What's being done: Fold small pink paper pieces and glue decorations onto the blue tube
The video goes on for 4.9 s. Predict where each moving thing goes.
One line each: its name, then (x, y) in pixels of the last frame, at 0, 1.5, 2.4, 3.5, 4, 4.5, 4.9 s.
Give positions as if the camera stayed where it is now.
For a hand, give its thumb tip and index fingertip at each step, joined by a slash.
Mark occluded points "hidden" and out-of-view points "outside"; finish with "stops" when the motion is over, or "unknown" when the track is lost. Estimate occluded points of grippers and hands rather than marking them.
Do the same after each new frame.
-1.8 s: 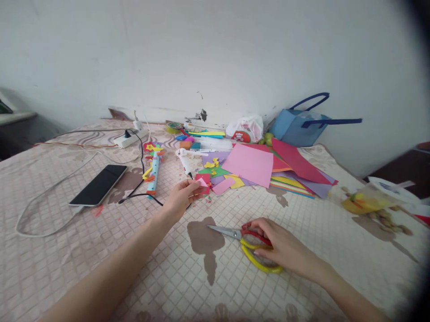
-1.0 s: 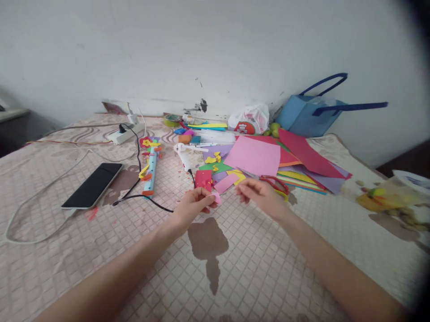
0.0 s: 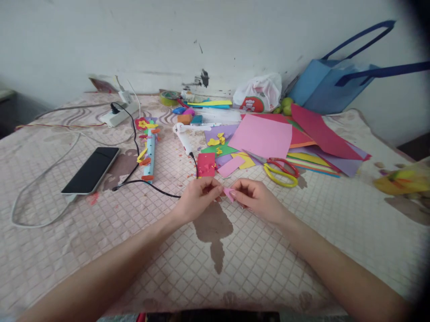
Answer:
left hand: (225, 188)/(223, 194) (226, 194)/(224, 198) (222, 195)/(223, 189) (227, 188)/(221, 190) (226, 190)/(221, 186) stops
right hand: (231, 193)/(234, 198) (228, 193)/(231, 198) (232, 194)/(229, 190) (231, 186)/(230, 193) stops

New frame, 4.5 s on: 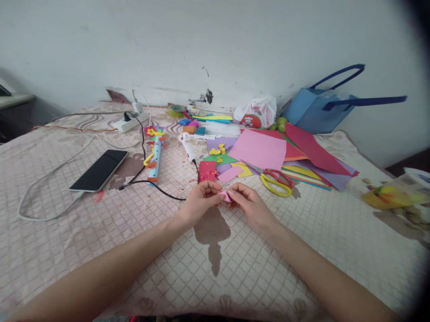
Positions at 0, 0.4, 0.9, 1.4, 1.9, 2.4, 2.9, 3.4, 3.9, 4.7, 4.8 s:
left hand: (227, 197)/(222, 190) (227, 196)/(222, 190) (227, 196)/(221, 191) (226, 200)/(223, 192) (226, 202)/(225, 191) (229, 199)/(223, 204) (230, 203)/(226, 208) (229, 197)/(224, 201) (229, 194)/(222, 204) (233, 205)/(227, 211) (233, 206)/(228, 212)
right hand: (229, 191)/(229, 198) (229, 191)/(229, 199) (229, 192)/(227, 199) (225, 200)/(227, 200) (229, 198)/(228, 202) (231, 190)/(229, 200) (229, 200)/(232, 204) (231, 200)/(233, 205) (230, 200)/(233, 204) (232, 195)/(236, 202) (232, 195)/(237, 201)

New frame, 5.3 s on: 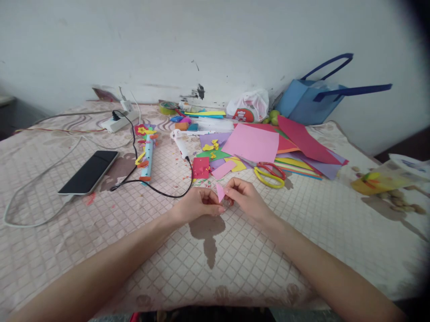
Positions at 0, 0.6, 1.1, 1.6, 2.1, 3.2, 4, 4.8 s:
small square of pink paper: (220, 192) (218, 196) (217, 199) (214, 192) (219, 190) (215, 202) (218, 191) (217, 203)
left hand: (226, 211)/(217, 208) (221, 194)/(215, 201) (220, 189)/(214, 197) (218, 188)/(217, 198) (221, 190)/(217, 201) (218, 186)/(213, 196) (222, 199)/(216, 206) (220, 193)/(213, 197)
right hand: (224, 190)/(229, 195) (221, 191)/(225, 198) (220, 195)/(224, 199) (226, 194)/(221, 194) (221, 191)/(225, 197) (216, 199)/(223, 204) (221, 192)/(224, 199) (218, 197)/(222, 203)

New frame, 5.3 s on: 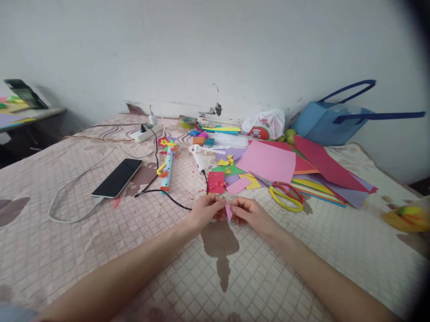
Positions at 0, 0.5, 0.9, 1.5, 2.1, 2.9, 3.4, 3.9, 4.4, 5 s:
small square of pink paper: (228, 213) (229, 214) (238, 211) (242, 215) (243, 217) (244, 217) (238, 211) (227, 207) (229, 211) (231, 207)
left hand: (228, 201)/(224, 207) (233, 205)/(225, 211) (231, 203)/(226, 213) (229, 207)/(229, 231) (231, 209)/(230, 235) (230, 206)/(231, 231) (225, 196)/(229, 207) (228, 198)/(223, 206) (228, 200)/(225, 208) (230, 201)/(227, 207)
right hand: (230, 207)/(234, 214) (231, 208)/(234, 215) (239, 206)/(242, 214) (241, 207)/(247, 217) (242, 207)/(246, 216) (242, 210)/(246, 215) (237, 205)/(241, 211) (230, 201)/(230, 208) (231, 206)/(233, 212) (234, 203)/(236, 210)

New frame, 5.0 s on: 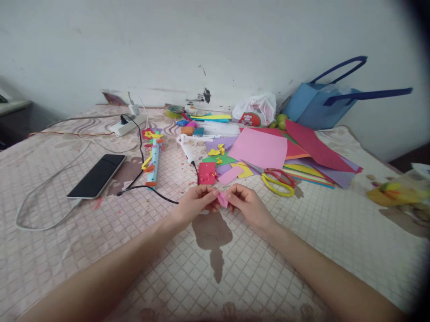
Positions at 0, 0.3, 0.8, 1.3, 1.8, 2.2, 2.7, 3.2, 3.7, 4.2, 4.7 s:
left hand: (221, 193)/(219, 199) (221, 197)/(217, 194) (217, 197)/(220, 195) (221, 198)/(219, 197) (221, 197)/(216, 195) (220, 197)/(215, 188) (221, 198)/(215, 189) (222, 198)/(216, 190) (222, 197)/(218, 196) (222, 196)/(217, 199) (222, 196)/(218, 200)

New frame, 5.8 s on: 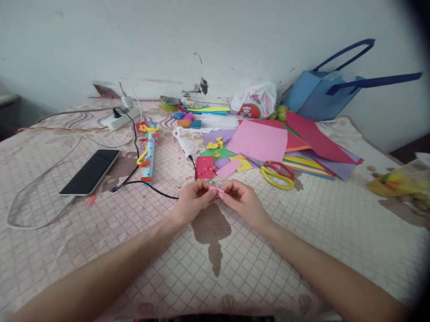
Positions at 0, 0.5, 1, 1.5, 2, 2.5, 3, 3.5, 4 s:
small square of pink paper: (216, 191) (215, 190) (218, 196) (221, 203) (219, 202) (218, 199) (220, 195) stops
left hand: (219, 190)/(215, 193) (220, 191)/(216, 194) (223, 198)/(217, 200) (223, 196)/(218, 202) (224, 194)/(218, 201) (224, 195)/(216, 203) (225, 198)/(218, 204) (225, 201)/(220, 207) (224, 206)/(218, 208)
right hand: (220, 194)/(223, 195) (221, 192)/(222, 195) (222, 196)/(224, 200) (225, 204)/(228, 207) (221, 199)/(228, 205) stops

